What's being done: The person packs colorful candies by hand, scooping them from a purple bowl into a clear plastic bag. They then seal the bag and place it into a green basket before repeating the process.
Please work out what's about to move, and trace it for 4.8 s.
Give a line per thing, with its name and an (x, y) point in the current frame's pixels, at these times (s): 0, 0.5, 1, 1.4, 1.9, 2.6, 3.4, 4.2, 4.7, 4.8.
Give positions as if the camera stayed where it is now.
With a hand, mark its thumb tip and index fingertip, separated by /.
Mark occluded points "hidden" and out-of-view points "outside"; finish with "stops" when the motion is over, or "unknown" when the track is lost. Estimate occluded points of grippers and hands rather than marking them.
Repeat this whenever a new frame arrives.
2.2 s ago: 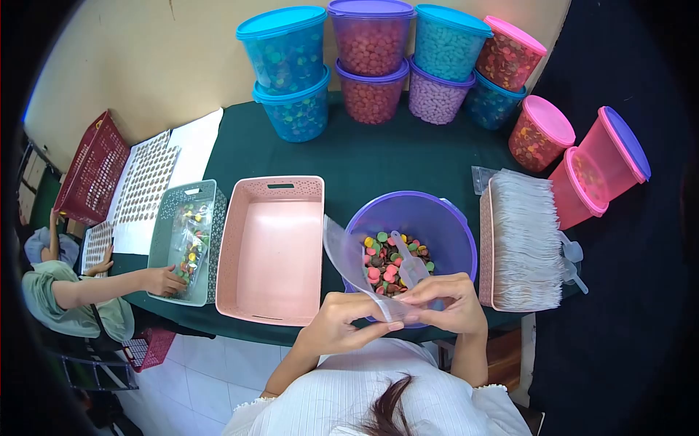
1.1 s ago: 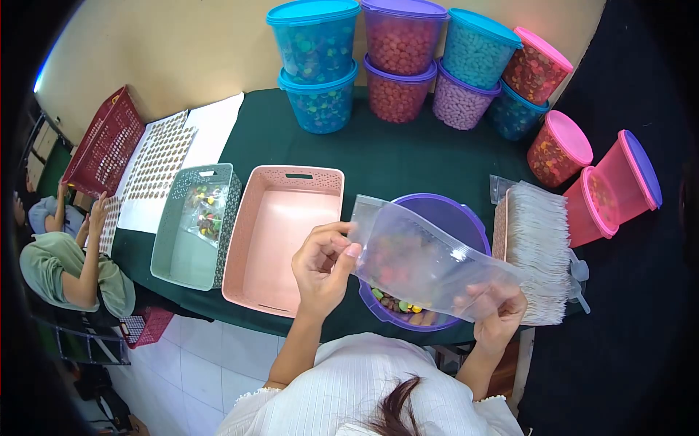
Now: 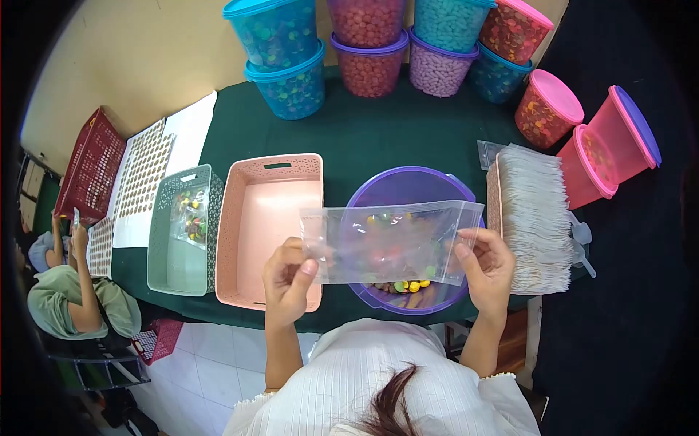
clear plastic zip bag: (388, 244) (395, 250) (388, 286) (365, 346) (330, 308) (336, 296) (283, 324) (404, 244) (384, 242) (329, 272)
translucent plastic scoop: (413, 246) (413, 246) (413, 246) (413, 246) (416, 255) (400, 204) (417, 259) (429, 219) (467, 190) (483, 189)
left hand: (314, 260)/(312, 261) (323, 267)/(316, 259) (254, 290)/(247, 242) (361, 394)/(395, 298) (334, 353)/(338, 271) (337, 333)/(346, 265) (303, 370)/(296, 266) (425, 267)/(397, 211) (406, 270)/(375, 209) (363, 310)/(277, 219)
right hand: (455, 250)/(461, 235) (469, 249)/(470, 243) (456, 323)/(467, 316) (407, 366)/(423, 368) (414, 242)/(408, 239) (406, 204)/(405, 192) (431, 238)/(438, 241) (458, 198)/(469, 194) (506, 192)/(510, 176) (516, 195)/(523, 180)

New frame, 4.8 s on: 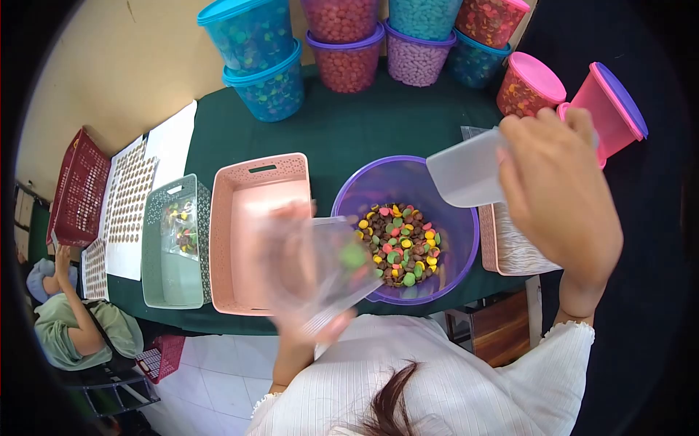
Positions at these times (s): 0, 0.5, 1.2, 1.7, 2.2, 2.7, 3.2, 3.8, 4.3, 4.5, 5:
clear plastic zip bag: (322, 267) (345, 309) (290, 318) (403, 219) (397, 222) (339, 246) (393, 267) (384, 295) (392, 303) (395, 305) (381, 309)
translucent plastic scoop: (472, 169) (403, 219) (410, 240) (465, 165) (450, 168) (418, 239) (405, 228) stops
left hand: (361, 303)/(264, 218) (355, 342)/(349, 272) (312, 389)/(276, 262) (426, 252)/(390, 181) (421, 251)/(385, 186) (250, 262)/(309, 173) (360, 249)/(376, 227) (353, 285)/(355, 283) (394, 298)/(387, 287) (395, 318)/(393, 299) (339, 309)/(349, 296)
right hand: (506, 172)/(511, 156) (409, 222)/(403, 207) (427, 222)/(426, 223) (497, 144)/(496, 152) (484, 153)/(494, 151) (436, 236)/(426, 222) (420, 243)/(393, 221) (401, 281)/(394, 274) (401, 298)/(408, 286) (405, 291)/(418, 282) (391, 288)/(383, 280)

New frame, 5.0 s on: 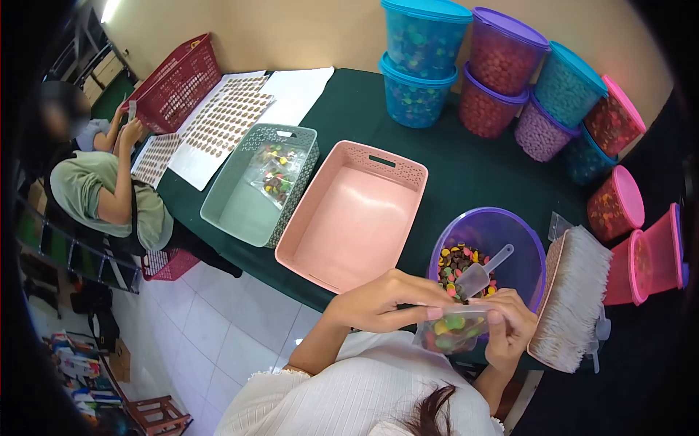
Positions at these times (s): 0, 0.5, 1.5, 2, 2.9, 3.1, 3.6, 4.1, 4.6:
clear plastic zip bag: (453, 327) (227, 180) (251, 196) stops
clear plastic zip bag: hidden hidden hidden (525, 290) (488, 300) (488, 315) (487, 222) (464, 250) (494, 263)
clear plastic zip bag: hidden hidden hidden (536, 281) (591, 301) (591, 284) stops
left hand: (440, 310)/(452, 302) (216, 209)/(220, 202) (348, 220)/(353, 202) (487, 301)/(498, 284) (461, 312)/(463, 307) (449, 331)/(454, 323) (473, 312)/(484, 282) (472, 301)/(477, 297) (427, 237)/(417, 213)
right hand: (488, 309)/(480, 302) (569, 311)/(570, 297) (587, 304)/(590, 304) (560, 293)/(552, 284) (597, 295)/(599, 278) (532, 319)/(532, 294) (485, 303)/(496, 309) (502, 290)/(514, 287) (523, 308)/(533, 305)

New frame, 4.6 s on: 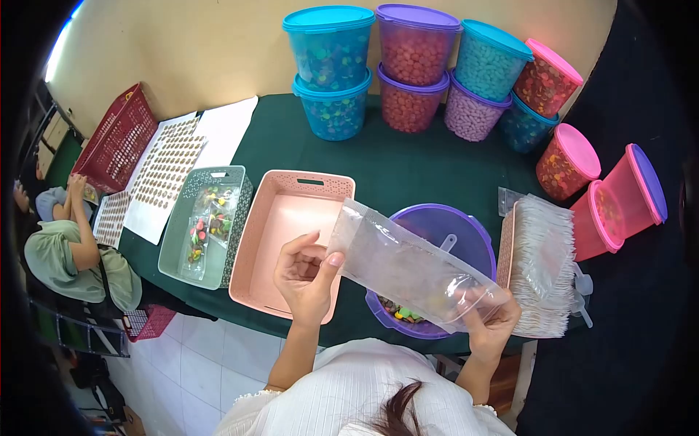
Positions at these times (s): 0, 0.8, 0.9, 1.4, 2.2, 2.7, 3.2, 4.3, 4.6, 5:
clear plastic zip bag: (413, 267) (420, 268) (417, 269) (416, 269) (412, 273) (403, 284) (402, 281) (402, 277) (369, 289) (378, 300)
left hand: (337, 256)/(322, 236) (344, 263)/(336, 237) (343, 268)/(332, 244) (343, 265)/(338, 246) (340, 259)/(338, 256) (340, 268)/(336, 274) (336, 262)/(334, 257) (358, 284)/(318, 238) (407, 327)/(418, 264) (387, 329)/(387, 269)
right hand: (462, 303)/(472, 298) (459, 304)/(472, 293) (462, 299)/(475, 288) (460, 296)/(471, 288) (458, 297)/(466, 288) (457, 294)/(458, 283) (459, 298)/(460, 285) (463, 281)/(465, 266) (423, 298)/(427, 276) (418, 306)/(418, 290)

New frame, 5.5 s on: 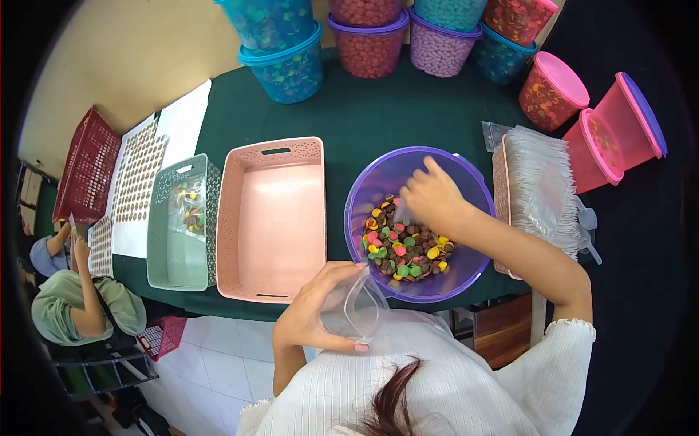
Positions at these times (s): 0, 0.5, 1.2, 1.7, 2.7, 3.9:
clear plastic zip bag: (355, 308) (358, 302) (264, 296) (407, 233) (324, 261) (331, 312)
translucent plastic scoop: (405, 209) (431, 234) (421, 222) (454, 172) (450, 176) (394, 224)
left hand: (363, 346)/(361, 268) (366, 341)/(364, 264) (308, 344)/(246, 232) (431, 262)/(390, 198) (356, 292)/(277, 189) (332, 354)/(335, 270)
right hand: (419, 208)/(418, 200) (436, 237)/(435, 228) (449, 210)/(449, 205) (492, 171)/(496, 169) (481, 184)/(487, 174) (421, 216)/(424, 213)

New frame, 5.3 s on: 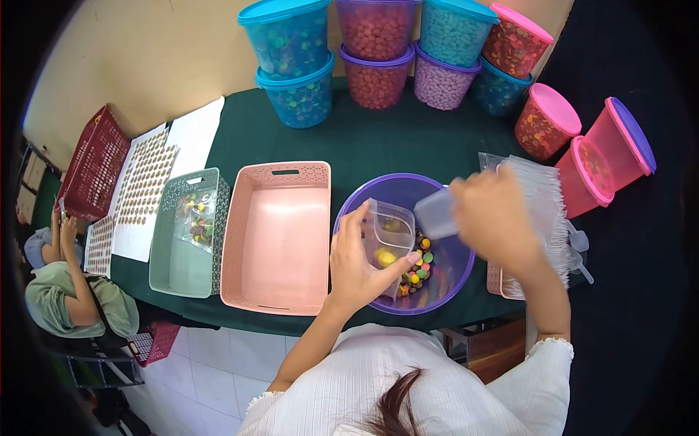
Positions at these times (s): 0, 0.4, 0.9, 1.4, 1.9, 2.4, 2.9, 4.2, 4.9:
clear plastic zip bag: (388, 242) (355, 236) (387, 288) (394, 305) (381, 306) (139, 232) (198, 269) stops
clear plastic zip bag: (535, 217) (535, 217) (535, 217) (535, 217) (535, 217) (535, 217) (539, 221) (403, 273) (428, 242)
translucent plastic scoop: (438, 214) (419, 255) (414, 248) (414, 248) (414, 248) (414, 248) (414, 248) (414, 248) hidden
left hand: (408, 259)/(366, 205) (288, 223)/(331, 178) (372, 259)/(381, 249) (399, 290)/(392, 285) (364, 291)/(364, 286) (135, 276)/(137, 271) (171, 257)/(151, 266) (440, 306)/(370, 224) (416, 304)/(342, 202)
right hand: (467, 211)/(464, 197) (419, 218)/(420, 217) (429, 259)/(409, 246) (398, 288)/(406, 279) (407, 282)/(398, 276) (493, 248)/(492, 237) (537, 225)/(548, 215) (445, 300)/(440, 260) (477, 267)/(474, 246)

